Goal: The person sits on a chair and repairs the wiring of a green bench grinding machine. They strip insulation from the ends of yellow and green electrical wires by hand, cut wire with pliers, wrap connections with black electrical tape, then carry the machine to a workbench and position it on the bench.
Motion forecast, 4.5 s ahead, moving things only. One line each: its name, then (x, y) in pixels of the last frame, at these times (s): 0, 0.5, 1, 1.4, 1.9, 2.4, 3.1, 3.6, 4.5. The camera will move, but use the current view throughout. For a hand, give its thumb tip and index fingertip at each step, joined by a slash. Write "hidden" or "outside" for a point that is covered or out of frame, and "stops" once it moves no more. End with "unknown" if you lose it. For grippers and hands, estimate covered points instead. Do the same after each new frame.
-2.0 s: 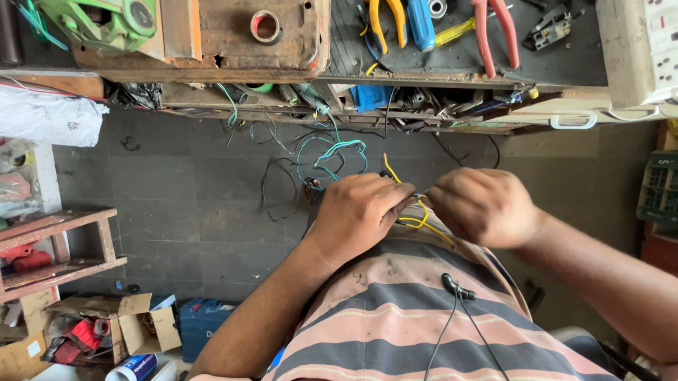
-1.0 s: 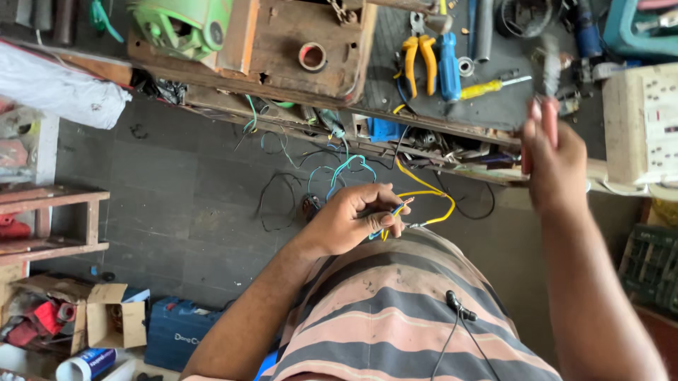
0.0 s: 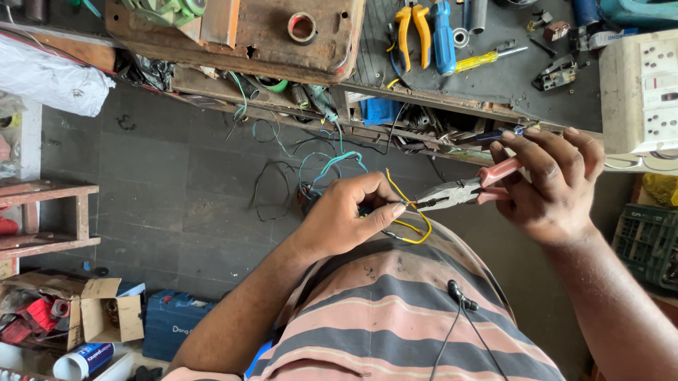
pink-handled pliers: (474, 189) (468, 203) (472, 194) (452, 199) (447, 211) (454, 224) (451, 232) (456, 258) (465, 269)
yellow wires with black switch: (406, 217) (402, 220) (402, 220) (409, 206) (422, 185) (419, 191) (417, 194) (417, 206) (421, 231)
left hand: (400, 210)/(391, 208) (403, 213)/(395, 209) (397, 204)/(393, 198) (420, 191)/(414, 187) (425, 214)/(411, 212) (420, 232)/(421, 227) (422, 238)/(427, 233) (424, 272)/(418, 263) (424, 284)/(422, 276)
right hand: (496, 159)/(502, 158) (484, 207)/(488, 196) (472, 236)/(456, 228) (453, 239)/(440, 230) (447, 227)/(451, 204) (436, 231)/(450, 209) (433, 237)/(443, 220) (430, 242)/(445, 218) (434, 251)/(443, 231)

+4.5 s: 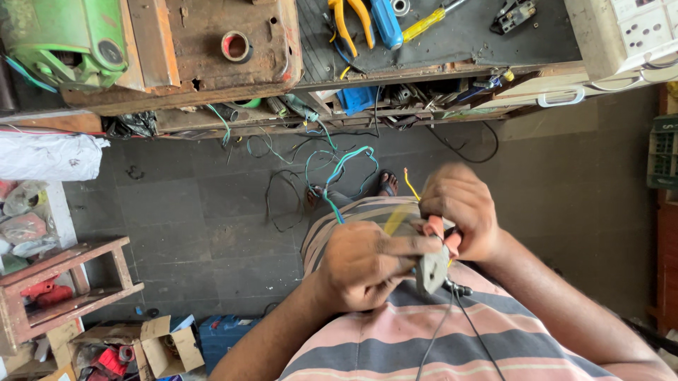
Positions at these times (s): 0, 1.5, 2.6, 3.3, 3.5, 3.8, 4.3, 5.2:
pink-handled pliers: (436, 254) (393, 10) stops
yellow wires with black switch: (397, 220) (321, 193) (316, 234) (327, 232) (334, 236) (342, 233) (351, 237) (370, 232)
left hand: (413, 272)/(405, 266) (314, 194)/(311, 188) (283, 225)/(311, 222) (292, 235)/(309, 209) (294, 230)/(312, 207) (311, 231)/(320, 210) (322, 234)/(334, 216) (347, 232)/(362, 218)
right hand: (419, 236)/(427, 212) (336, 210)/(338, 184) (304, 237)/(308, 233) (334, 241)/(339, 248) (345, 248)/(351, 254) (348, 244)/(359, 252) (348, 248)/(371, 244) (374, 250)/(388, 240)

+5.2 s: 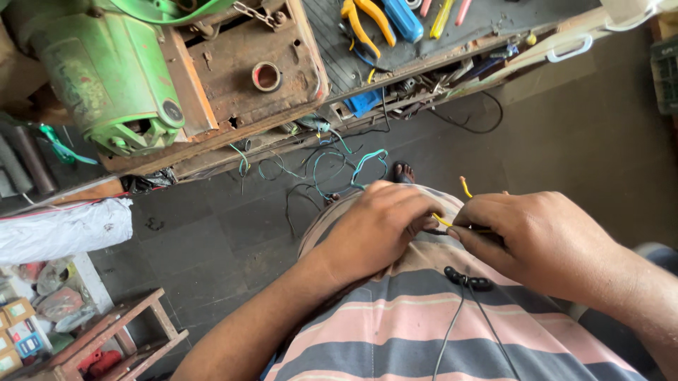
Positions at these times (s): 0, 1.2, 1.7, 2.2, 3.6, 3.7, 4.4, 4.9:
yellow wires with black switch: (449, 223) (477, 167) (414, 160) (414, 156) (420, 179) (416, 184) (441, 195) (450, 204)
black electrical tape roll: (266, 76) (266, 76) (266, 76) (266, 76) (266, 76) (266, 76) (386, 182) (431, 194)
left hand: (424, 229)/(437, 212) (432, 185)/(434, 186) (391, 168)/(404, 178) (421, 170)/(415, 167) (259, 136)/(254, 139) (273, 116)/(263, 98) (395, 195)/(390, 179) (433, 220)/(431, 204)
right hand: (459, 240)/(467, 227) (530, 116)/(519, 133) (527, 107)/(494, 102) (423, 189)/(412, 140) (423, 184)/(407, 194) (424, 185)/(413, 187) (450, 198)/(443, 181) (454, 207)/(436, 182)

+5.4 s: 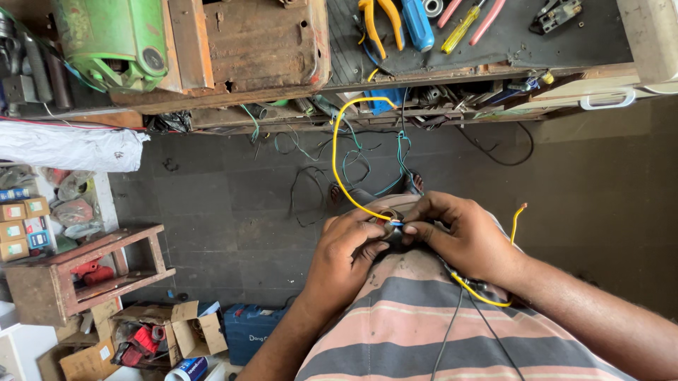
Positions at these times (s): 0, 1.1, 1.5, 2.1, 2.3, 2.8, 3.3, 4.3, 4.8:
yellow wires with black switch: (411, 225) (411, 235) (417, 231) (412, 224) (414, 235) (419, 217) (420, 225) (427, 220) (401, 213)
black electrical tape roll: (389, 223) (386, 225) (398, 219) (386, 244) (384, 246) (383, 213) (380, 241) (383, 236) (351, 214)
left hand: (387, 245)/(382, 230) (406, 236)/(391, 210) (403, 237)/(402, 209) (383, 263)/(380, 249) (370, 284)/(378, 245) (365, 235)/(380, 209) (397, 255)/(394, 214) (387, 247)/(381, 210) (363, 245)/(351, 201)
right hand: (413, 230)/(413, 231) (404, 245)/(400, 236) (407, 245)/(408, 232) (408, 226)/(407, 228) (401, 244)/(396, 234) (413, 223)/(407, 202) (411, 224)/(408, 220) (409, 219)/(406, 208) (384, 219)/(381, 207)

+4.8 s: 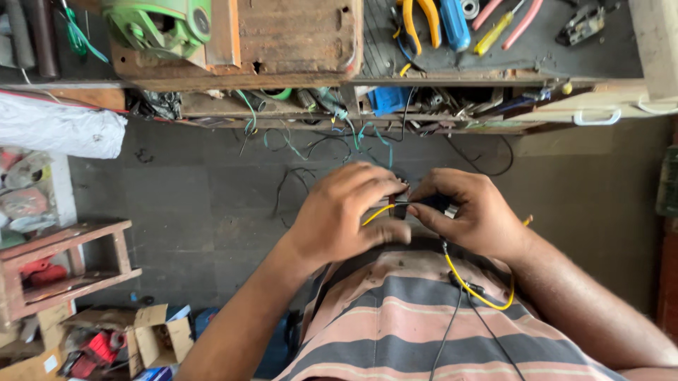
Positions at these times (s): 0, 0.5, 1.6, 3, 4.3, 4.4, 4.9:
yellow wires with black switch: (436, 207) (360, 198) (352, 208) (444, 169) (453, 188) stops
black electrical tape roll: (399, 204) (301, 198) (289, 196) (406, 159) (419, 195) (424, 202) (410, 205)
left hand: (404, 238)/(395, 192) (311, 216)/(296, 171) (298, 215)/(295, 171) (422, 185)/(404, 143) (429, 232)/(410, 176) (424, 220)/(413, 176) (422, 223)/(404, 178)
right hand: (418, 213)/(416, 200) (343, 202)/(343, 191) (332, 205)/(334, 198) (426, 176)/(428, 163) (436, 192)/(437, 179) (438, 189)/(437, 175) (438, 195)/(430, 180)

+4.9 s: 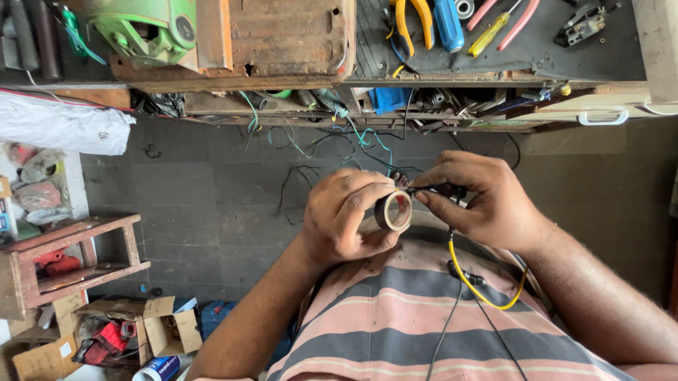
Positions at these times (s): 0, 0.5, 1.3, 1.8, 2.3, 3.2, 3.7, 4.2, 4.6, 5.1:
yellow wires with black switch: (443, 194) (438, 197) (441, 195) (437, 182) (437, 190) (432, 193) (423, 215) (432, 226) (424, 210) (431, 229)
black electrical tape roll: (394, 211) (394, 183) (395, 184) (403, 199) (396, 178) (396, 195) (401, 222) (410, 190) (388, 216) (434, 204)
left hand: (406, 228)/(388, 184) (397, 185)/(396, 164) (413, 199)/(391, 159) (408, 212)/(397, 171) (400, 179)/(399, 158) (390, 202)/(391, 179) (393, 201)/(390, 198) (388, 219)/(409, 213) (379, 205)/(387, 195) (389, 202)/(393, 199)
right hand: (424, 200)/(417, 185) (419, 204)/(414, 192) (423, 199)/(415, 188) (419, 185)/(415, 175) (418, 192)/(417, 185) (418, 197)/(415, 185) (429, 226)/(413, 211) (419, 201)/(436, 186) (413, 220)/(404, 196) (433, 187)/(438, 191)

